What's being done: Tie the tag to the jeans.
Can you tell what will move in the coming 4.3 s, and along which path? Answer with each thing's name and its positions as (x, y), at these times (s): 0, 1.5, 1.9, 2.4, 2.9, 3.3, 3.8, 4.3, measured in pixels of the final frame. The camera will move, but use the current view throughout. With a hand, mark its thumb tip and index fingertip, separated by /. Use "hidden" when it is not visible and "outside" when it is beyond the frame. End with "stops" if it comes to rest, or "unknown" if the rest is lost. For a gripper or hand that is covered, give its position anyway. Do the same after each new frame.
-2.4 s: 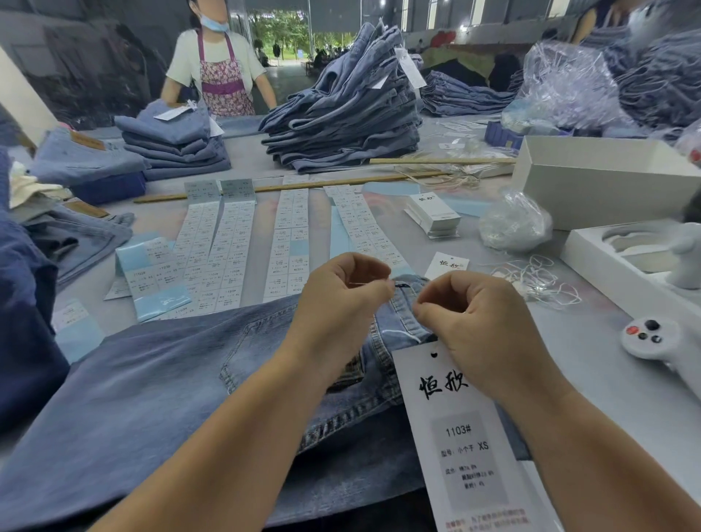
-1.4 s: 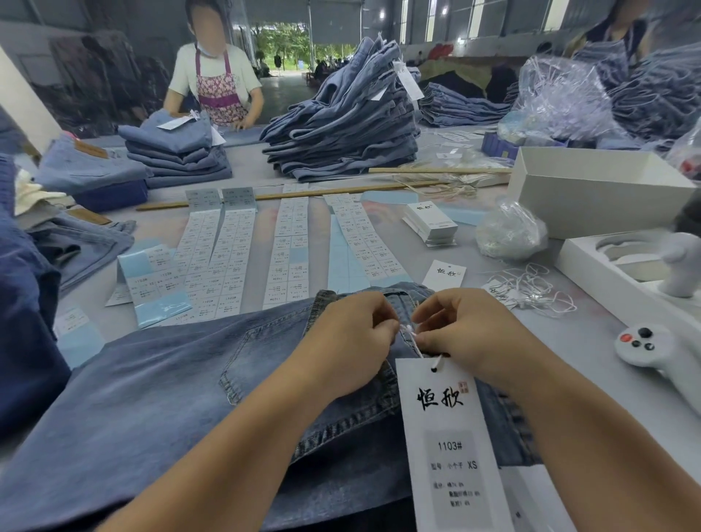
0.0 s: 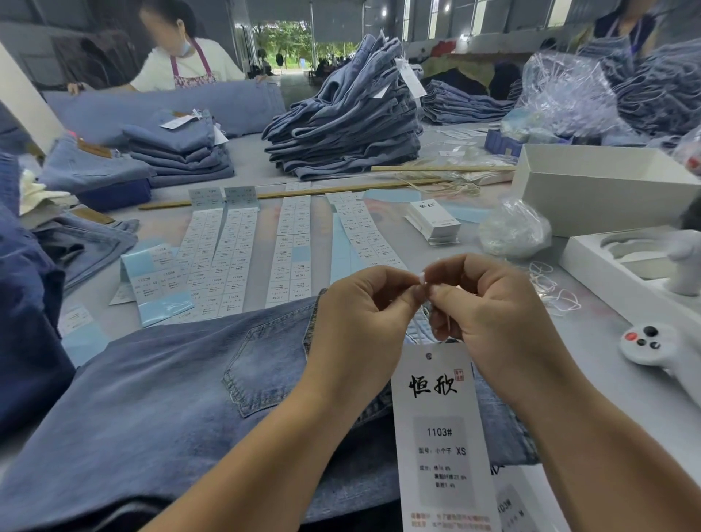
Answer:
white tag string: (436, 307) (429, 312) (425, 312) (424, 313) (425, 315) (425, 315) (424, 316) (430, 318)
left hand: (426, 288)/(434, 288) (416, 286)/(415, 271) (417, 288)/(412, 272) (417, 284)/(415, 266) (420, 294)/(415, 270) (418, 290)/(410, 270) (418, 291)/(408, 272) (429, 308)/(420, 300)
right hand: (427, 285)/(420, 280) (419, 282)/(418, 284) (425, 299)/(419, 289) (426, 296)/(424, 273) (427, 296)/(428, 264) (413, 303)/(426, 267) (418, 302)/(425, 272) (422, 308)/(429, 279)

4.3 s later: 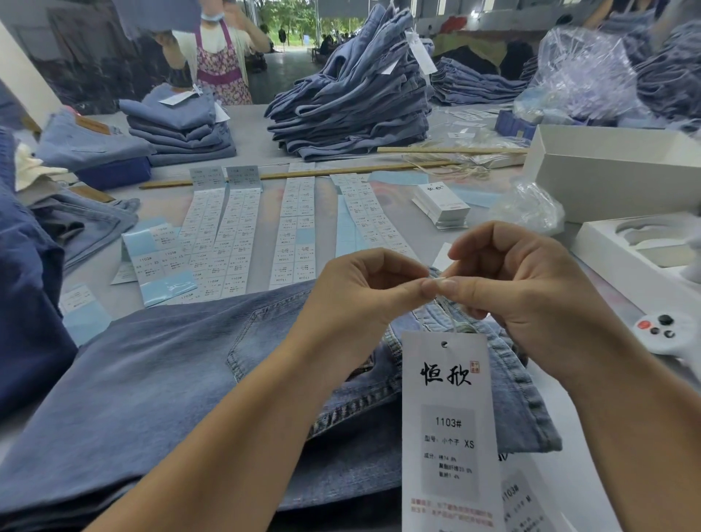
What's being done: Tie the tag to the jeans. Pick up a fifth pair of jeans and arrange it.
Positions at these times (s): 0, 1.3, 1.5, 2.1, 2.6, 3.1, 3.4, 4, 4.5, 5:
white printed hang tag: (449, 432) (451, 434) (448, 430) (334, 348) (369, 305) (315, 364) (399, 334) stops
white tag string: (446, 302) (449, 297) (445, 293) (397, 333) (430, 294) hidden hidden hidden hidden hidden
faded gray-blue jeans: (257, 388) (257, 388) (257, 388) (264, 398) (283, 393) (261, 397) (284, 381) stops
dark blue jeans: (28, 302) (28, 302) (28, 302) (28, 302) (28, 302) (28, 302) (28, 302) outside outside outside
left hand: (444, 291)/(434, 283) (435, 338)/(439, 305) (439, 364)/(436, 341) (346, 333)/(339, 308) (361, 391)/(359, 341) (297, 373)/(288, 316) (179, 361)/(160, 324) outside outside outside
right hand: (438, 290)/(446, 260) (446, 267)/(458, 268) (451, 255)/(461, 258) (392, 392)/(373, 324) (432, 333)/(413, 292) (314, 352)/(328, 302) (224, 332)/(235, 308) outside outside (9, 211)/(66, 230)

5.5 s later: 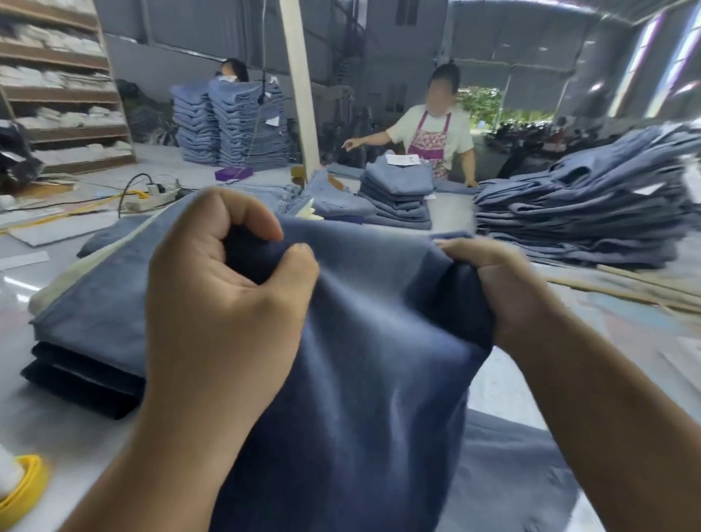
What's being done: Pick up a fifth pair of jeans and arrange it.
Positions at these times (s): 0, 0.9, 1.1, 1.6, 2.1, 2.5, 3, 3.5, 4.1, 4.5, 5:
dark blue jeans: (356, 356) outside outside outside outside outside (542, 525) outside outside outside hidden
left hand: (302, 246)/(278, 242) (566, 447)/(509, 410) (613, 502)/(544, 434) (602, 460)/(582, 438) (525, 479)/(475, 402) (404, 461)/(368, 443) (332, 399)/(323, 387) (434, 417)/(416, 377) outside outside outside
right hand: (427, 254)/(412, 247) outside outside outside outside/(591, 523) (546, 471)/(522, 469) outside (574, 487)/(553, 445) outside outside outside

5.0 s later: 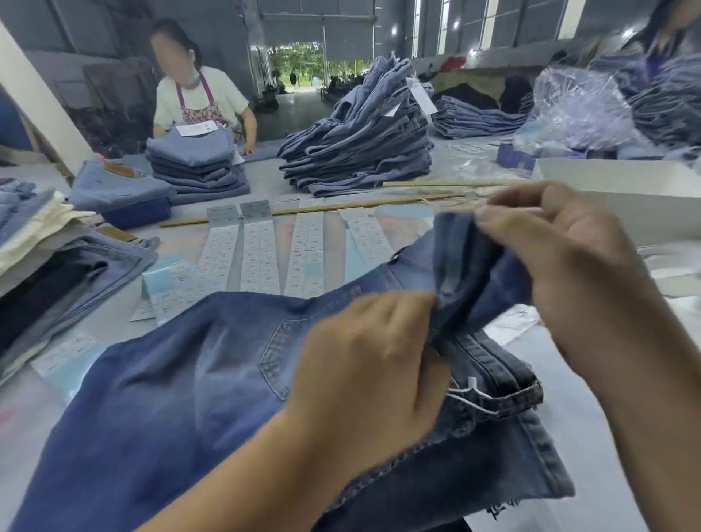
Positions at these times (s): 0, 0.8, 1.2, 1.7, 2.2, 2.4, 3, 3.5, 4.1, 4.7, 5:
dark blue jeans: (257, 378) (305, 415) (297, 425) (264, 418) (255, 429) (250, 433) (279, 388) (313, 361) (321, 361) (317, 331) (321, 334)
left hand: (426, 349)/(422, 329) (263, 333)/(237, 305) (180, 378)/(171, 358) (65, 376)/(32, 386) (163, 386)/(136, 358) (249, 385)/(222, 338) (429, 357)/(423, 302) (472, 307)/(455, 315) (346, 301)/(339, 312) (456, 278)/(411, 315) (443, 290)/(376, 326)
right hand: (485, 207)/(480, 202) (496, 332)/(475, 296) (214, 423)/(227, 355) (72, 492)/(113, 392) (162, 455)/(200, 367) (279, 383)/(317, 313) (416, 339)/(410, 306) (474, 320)/(464, 319) (426, 291)/(426, 294) (424, 305)/(411, 298) (425, 322)/(402, 293)

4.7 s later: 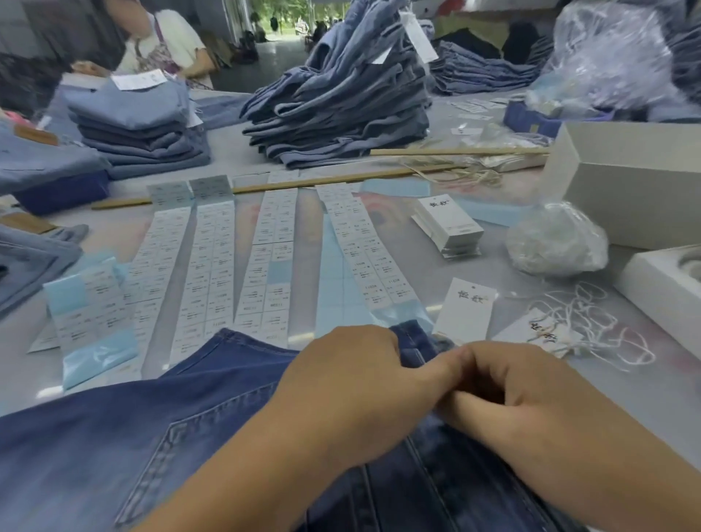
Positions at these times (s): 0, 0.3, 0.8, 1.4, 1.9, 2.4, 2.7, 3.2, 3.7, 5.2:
dark blue jeans: (241, 450) (241, 475) outside outside outside outside outside outside outside outside
left hand: (486, 348)/(406, 392) (471, 406)/(348, 423) (340, 456)/(341, 447) outside/(294, 491) outside/(329, 520) (299, 492)/(303, 429) outside/(272, 466) outside outside/(185, 523) outside
right hand: (428, 390)/(407, 380) (443, 531)/(390, 427) (377, 497)/(387, 424) outside (443, 509)/(428, 452) (359, 527)/outside outside/(343, 492) (297, 519)/outside outside outside

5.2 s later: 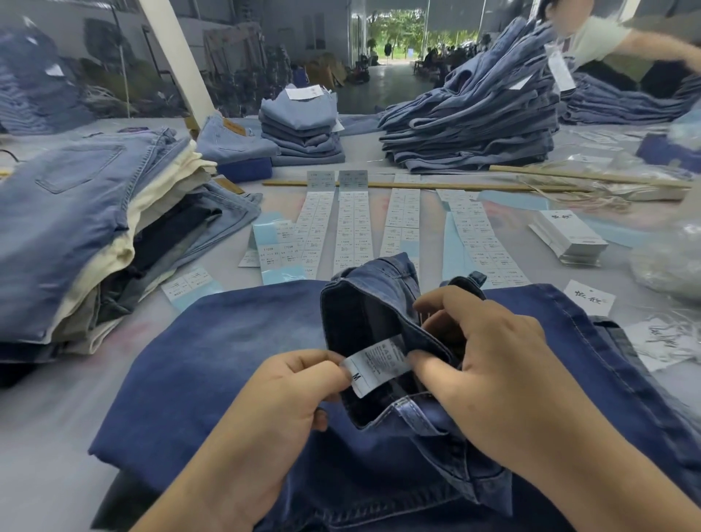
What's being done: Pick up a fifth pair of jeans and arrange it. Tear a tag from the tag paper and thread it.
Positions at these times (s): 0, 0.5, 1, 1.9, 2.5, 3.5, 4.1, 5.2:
dark blue jeans: (356, 406) (350, 377) (346, 351) (449, 323) stops
left hand: (351, 380)/(370, 387) (492, 331)/(500, 271) (495, 287)/(485, 263) (405, 297)/(397, 317) (501, 279)/(495, 274) (490, 284)/(489, 287) (491, 286)/(489, 288) (500, 286)/(490, 284)
right hand: (407, 350)/(406, 317) (526, 330)/(518, 276) (434, 172)/(421, 166) (413, 303)/(412, 310) (527, 286)/(529, 281) (513, 293)/(497, 290) (511, 294)/(498, 293) (513, 300)/(498, 301)

